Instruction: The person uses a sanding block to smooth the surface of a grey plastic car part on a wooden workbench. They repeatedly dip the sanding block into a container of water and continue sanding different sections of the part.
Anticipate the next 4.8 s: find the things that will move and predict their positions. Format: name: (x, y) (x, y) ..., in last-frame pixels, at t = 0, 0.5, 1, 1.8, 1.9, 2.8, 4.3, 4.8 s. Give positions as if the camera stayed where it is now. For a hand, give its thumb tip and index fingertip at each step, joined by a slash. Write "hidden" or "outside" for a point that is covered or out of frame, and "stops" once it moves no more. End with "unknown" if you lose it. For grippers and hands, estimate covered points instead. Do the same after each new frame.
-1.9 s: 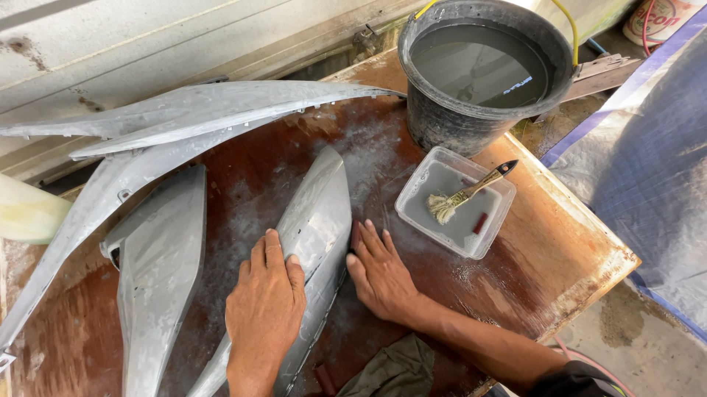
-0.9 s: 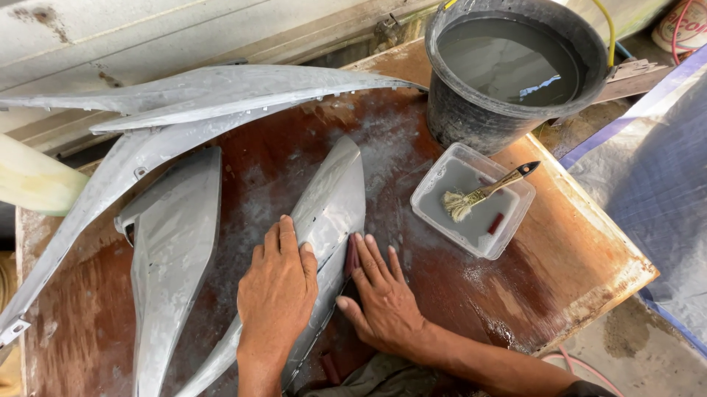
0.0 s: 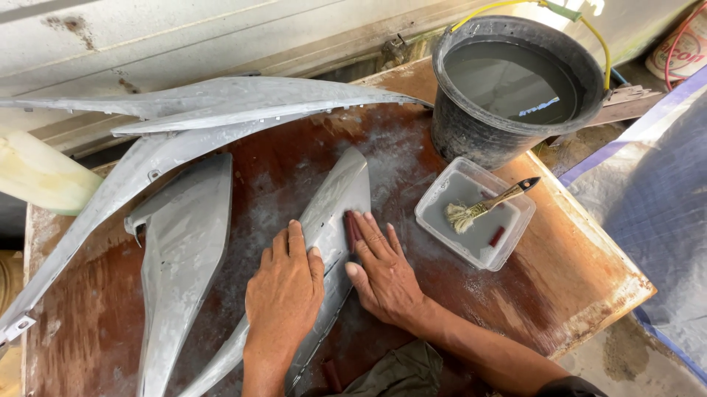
dark red sanding block: (352, 228) (342, 223) (361, 185) (337, 193) (341, 190) (340, 194) (314, 239) (360, 182)
grey V-shaped plastic body panel: (324, 232) (322, 232) (323, 234) (322, 239) (321, 239) (327, 240) (321, 259) (331, 247)
left hand: (313, 253)/(289, 228) (313, 254)/(291, 228) (315, 256)/(292, 232) (319, 256)/(296, 232) (319, 256)/(296, 233) (339, 263)/(296, 236) (329, 287)/(293, 271) (332, 276)/(299, 239)
right hand: (349, 266)/(350, 236) (345, 255)/(339, 218) (363, 200)/(354, 183) (343, 200)/(342, 210) (349, 194)/(338, 192) (342, 203)/(335, 197) (321, 250)/(310, 242) (365, 193)/(358, 186)

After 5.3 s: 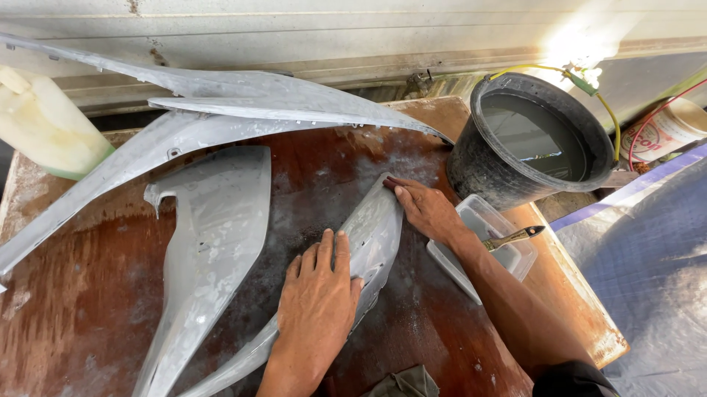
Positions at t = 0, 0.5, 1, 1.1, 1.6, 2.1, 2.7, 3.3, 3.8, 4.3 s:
dark red sanding block: (392, 183) (393, 177) (389, 178) (379, 186) (382, 178) (390, 176) (399, 174) (415, 191) (410, 200) (403, 212)
right hand: (399, 191)/(388, 186) (399, 181)/(394, 179) (398, 182)/(388, 181) (390, 187)/(377, 190) (392, 177)/(381, 180) (398, 167)/(396, 175) (405, 169)/(404, 174) (421, 195)/(419, 198) (410, 213)/(409, 207) (401, 228)/(398, 209)

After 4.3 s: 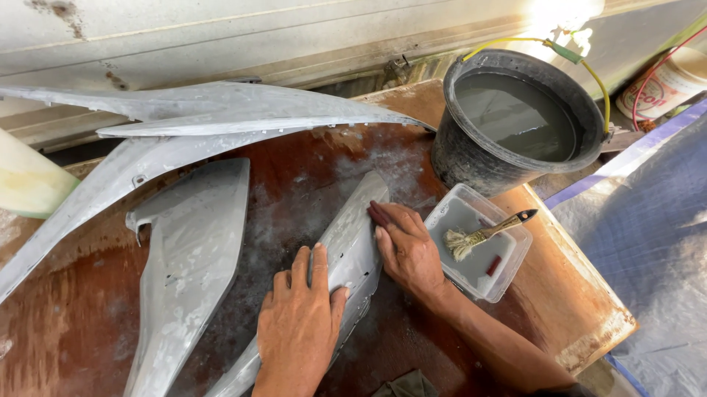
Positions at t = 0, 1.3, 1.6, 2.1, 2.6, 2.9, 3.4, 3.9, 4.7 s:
dark red sanding block: (378, 214) (371, 231) (372, 233) (359, 260) (362, 287) (343, 301) (340, 302) (328, 321) (326, 319)
grey V-shaped plastic body panel: (341, 250) (334, 260) (321, 273) (318, 277) (319, 276) (318, 277) (316, 277) (311, 276) (304, 280)
left hand: (344, 292)/(316, 251) (339, 298)/(304, 257) (315, 319)/(273, 284) (316, 319)/(272, 286) (294, 299)/(273, 282) (287, 298)/(278, 278) stops
right hand: (378, 231)/(372, 212) (370, 249)/(365, 227) (369, 254)/(363, 229) (359, 282)/(351, 257) (366, 308)/(350, 288) (353, 305)/(340, 302) (352, 302)/(334, 305) (347, 318)/(324, 326) (344, 318)/(324, 326)

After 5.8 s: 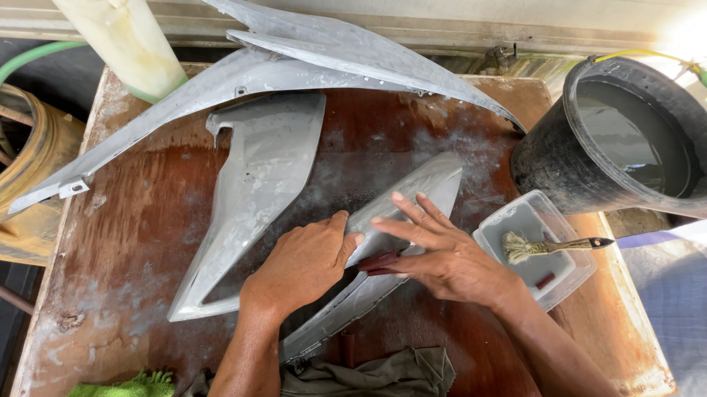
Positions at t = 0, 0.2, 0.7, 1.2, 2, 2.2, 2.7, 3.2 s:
dark red sanding block: (378, 264) (371, 265) (372, 265) (374, 261) (376, 261) (359, 266) (366, 267) (356, 286)
right hand: (399, 275)/(389, 276) (392, 279)/(380, 276) (391, 275)/(379, 273) (390, 267)/(378, 267) (393, 269)/(379, 268) (375, 275)/(362, 275) (383, 280)/(372, 277) (367, 296)/(357, 292)

